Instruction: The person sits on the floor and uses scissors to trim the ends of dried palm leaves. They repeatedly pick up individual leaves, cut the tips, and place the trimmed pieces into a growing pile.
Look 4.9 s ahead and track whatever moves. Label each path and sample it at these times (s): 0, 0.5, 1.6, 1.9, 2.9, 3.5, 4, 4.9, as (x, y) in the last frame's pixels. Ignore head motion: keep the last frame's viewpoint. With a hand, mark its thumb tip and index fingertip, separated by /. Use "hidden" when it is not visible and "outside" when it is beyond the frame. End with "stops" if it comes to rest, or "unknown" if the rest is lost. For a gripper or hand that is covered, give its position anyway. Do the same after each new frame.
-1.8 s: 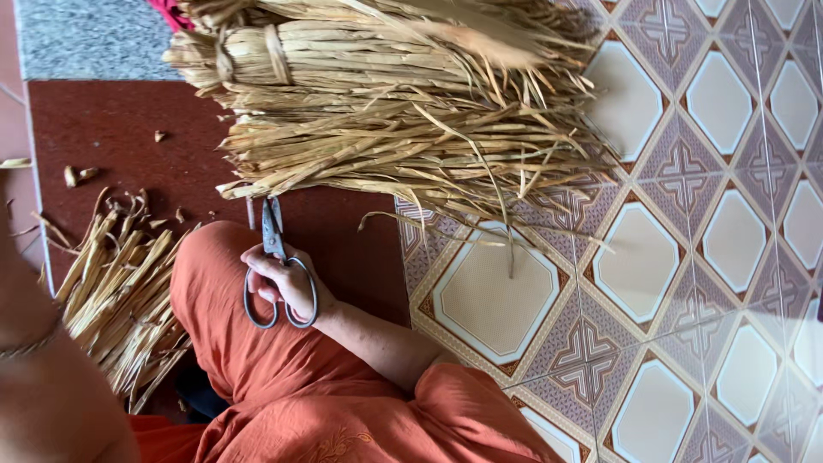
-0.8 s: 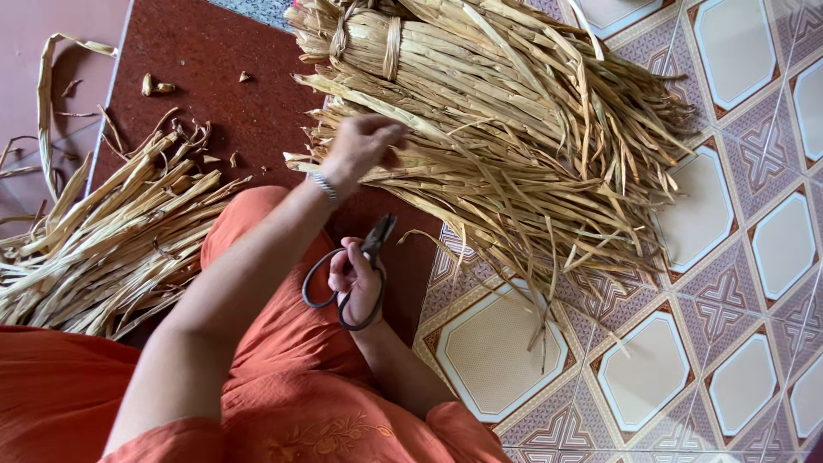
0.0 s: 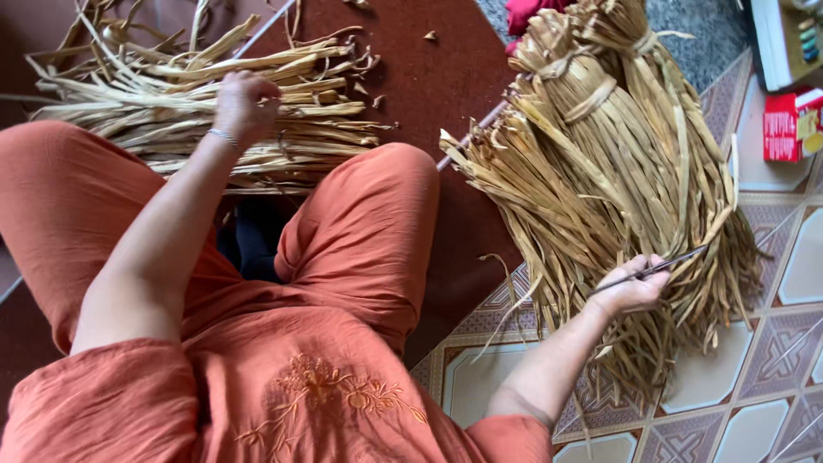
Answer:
metal scissors: (647, 270) (531, 218) (345, 200) (341, 197) (442, 178) (548, 237) (514, 236) (392, 190)
dried palm leaf strip: hidden (230, 102) (200, 142) (193, 144) (287, 129) (313, 101) (294, 195) (270, 247)
left hand: (284, 93)/(285, 93) (281, 92)/(286, 91) (304, 135)/(306, 138) (300, 129)/(306, 138) (341, 169)/(327, 169) outside (239, 57)/(251, 43) (291, 142)/(305, 133)
right hand: (659, 255)/(661, 252) (525, 197)/(527, 184) (325, 188)/(328, 154) (322, 193)/(325, 163) (419, 149)/(420, 178) (546, 212)/(542, 221) (513, 215)/(523, 182) (381, 174)/(372, 169)

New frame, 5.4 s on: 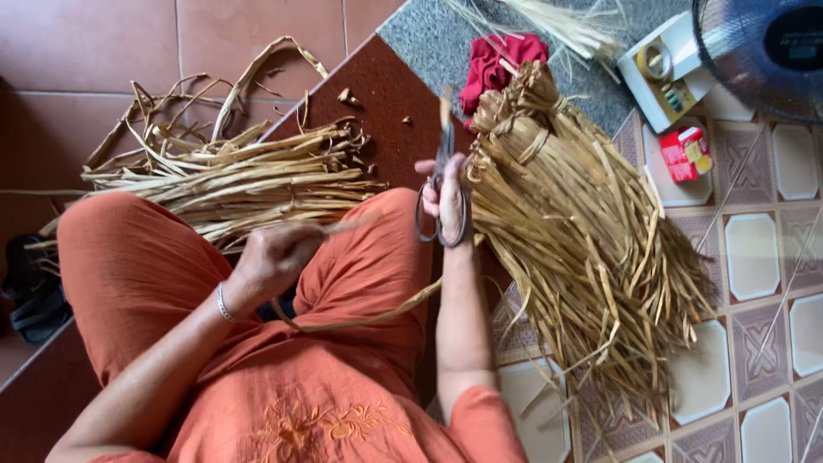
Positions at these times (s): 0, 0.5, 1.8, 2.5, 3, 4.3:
metal scissors: (442, 183) (381, 274) (585, 271) (550, 275) (418, 219) (354, 226)
dried palm leaf strip: (302, 327) (288, 267) (579, 252) hidden hidden hidden
dried palm leaf strip: hidden hidden hidden hidden (312, 175) (260, 240)
left hand: (316, 238)/(323, 230) (203, 126)/(206, 116) (276, 185)/(265, 171) (295, 187)/(291, 182) (313, 183)/(307, 180) (329, 179)/(330, 182)
right hand: (462, 153)/(422, 163) (353, 297)/(370, 267) (606, 249)/(589, 253) (572, 264)/(559, 253) (411, 208)/(403, 203) (337, 220)/(342, 196)

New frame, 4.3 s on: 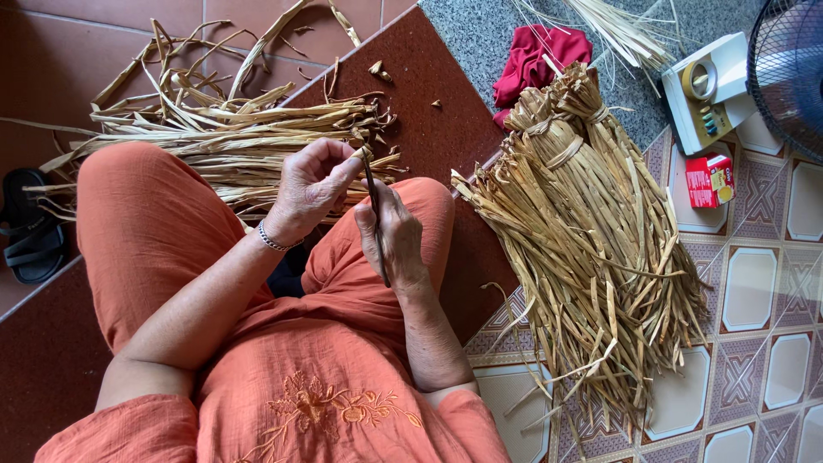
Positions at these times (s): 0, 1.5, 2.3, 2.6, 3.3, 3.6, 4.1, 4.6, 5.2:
metal scissors: (375, 212) (367, 206) (459, 191) (544, 245) (496, 260) (415, 224) (430, 222) (428, 296) (616, 282)
dried palm leaf strip: (276, 212) (270, 221) (321, 197) (352, 191) (332, 276) (343, 286) (341, 285) (325, 264) (721, 289)
left hand: (355, 158)/(355, 161) (349, 163)/(349, 172) (349, 197)/(364, 216) (223, 106)/(231, 107) (340, 127)/(340, 128) (381, 178)/(380, 169) (364, 163)/(369, 165) (243, 94)/(241, 77) (224, 81)/(219, 66)
right hand: (360, 204)/(366, 178) (362, 197)/(352, 201) (441, 172)/(437, 179) (555, 223)/(544, 237) (492, 233)/(496, 215) (404, 217)/(401, 182) (416, 209)/(409, 208) (408, 306)/(427, 289) (650, 276)/(633, 266)

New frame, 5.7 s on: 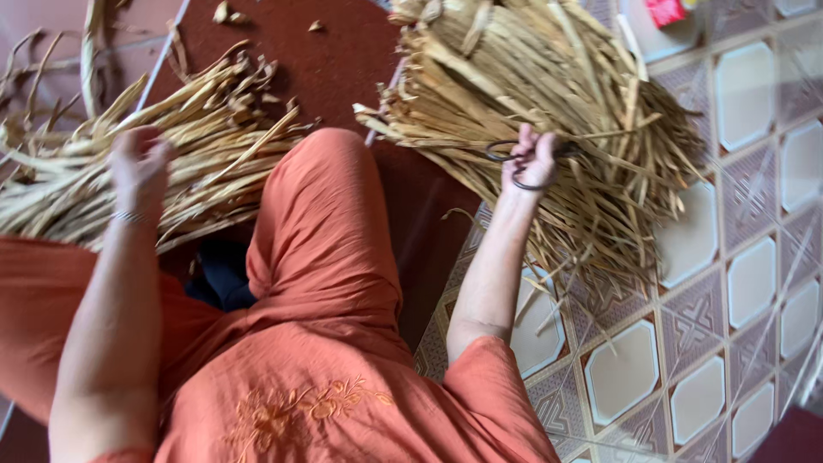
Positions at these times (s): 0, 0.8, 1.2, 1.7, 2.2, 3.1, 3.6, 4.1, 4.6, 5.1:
metal scissors: (534, 157) (542, 181) (453, 178) (297, 151) (284, 152) (265, 177) (328, 131) (322, 134) (300, 128) (288, 135)
dried palm leaf strip: hidden hidden hidden (202, 133) (212, 168) (182, 212) (189, 223) (179, 204) (215, 231) (217, 233)
loose pile of dried palm leaves: (148, 167) (138, 156) (134, 160) (115, 165) stops
left hand: (167, 130)/(160, 115) (214, 144)/(210, 106) (247, 156)/(209, 110) (214, 137)/(207, 116) (225, 173)/(222, 158) (224, 139)/(227, 141) (161, 120)/(159, 121) (220, 155)/(213, 146) (277, 191)/(274, 185) (295, 207)/(287, 198)
right hand: (562, 124)/(540, 128) (576, 161)/(545, 142) (480, 162)/(446, 159) (299, 135)/(272, 139) (261, 132)/(254, 126) (245, 170)/(255, 171) (359, 98)/(308, 103) (314, 105)/(298, 107) (262, 114)/(269, 95) (248, 138)/(257, 115)

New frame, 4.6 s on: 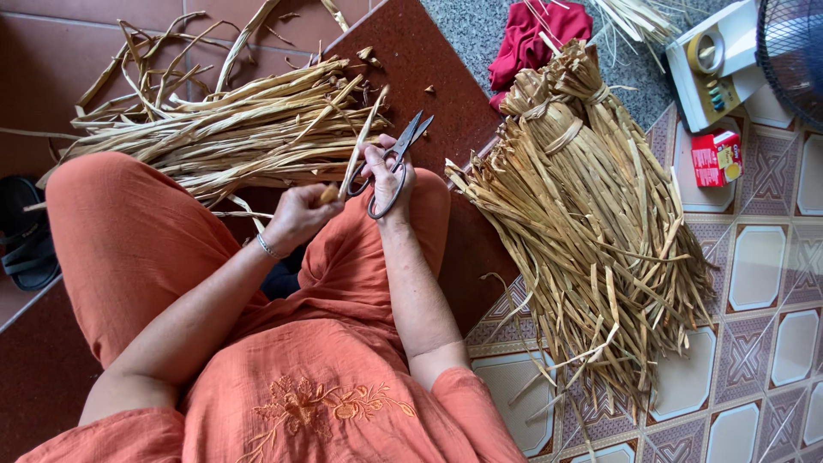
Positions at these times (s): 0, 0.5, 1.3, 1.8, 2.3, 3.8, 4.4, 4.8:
metal scissors: (392, 161) (379, 163) (367, 184) (366, 196) (387, 178) (580, 302) (566, 316) (478, 234)
dried palm leaf strip: (276, 219) (282, 221) (290, 215) (293, 220) (312, 212) (395, 172) (352, 183) (328, 249)
left hand: (344, 204)/(342, 198) (356, 223)/(352, 212) (321, 127)/(331, 120) (334, 148)/(337, 146) (344, 173)/(343, 121) (269, 70)/(289, 79) (253, 36)/(273, 47) (350, 110)/(358, 118)
right hand: (369, 139)/(379, 127) (347, 153)/(361, 138) (348, 179)/(348, 161) (345, 187)/(356, 166) (364, 169)/(367, 166) (597, 285)/(579, 292) (566, 290)/(566, 305) (471, 232)/(463, 204)

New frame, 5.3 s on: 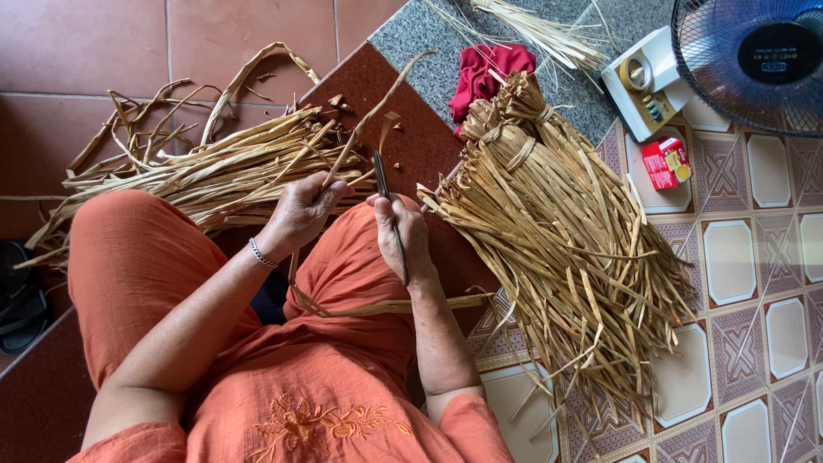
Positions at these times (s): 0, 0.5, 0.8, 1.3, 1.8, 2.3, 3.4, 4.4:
metal scissors: (388, 212) (401, 203) (406, 195) (363, 203) (634, 218) (767, 355) (531, 267) (475, 231)
dried palm leaf strip: (298, 293) (293, 292) (293, 292) (309, 307) (482, 225) (580, 281) (556, 258) hidden
loose pile of dried palm leaves: (206, 174) (206, 174) (206, 174) (206, 174) (206, 174) (206, 174) (206, 174) (217, 191)
left hand: (342, 186)/(345, 191) (343, 193)/(339, 196) (342, 195)/(341, 192) (334, 231)/(343, 171) (385, 269)/(386, 274) (415, 243)/(420, 231) (467, 205)/(484, 194) (287, 222)/(278, 170)
right hand: (381, 200)/(373, 199) (386, 192)/(394, 162) (396, 187)/(389, 183) (346, 203)/(343, 200) (660, 196)/(634, 203) (818, 355)/(797, 353) (519, 247)/(527, 249) (474, 210)/(459, 201)

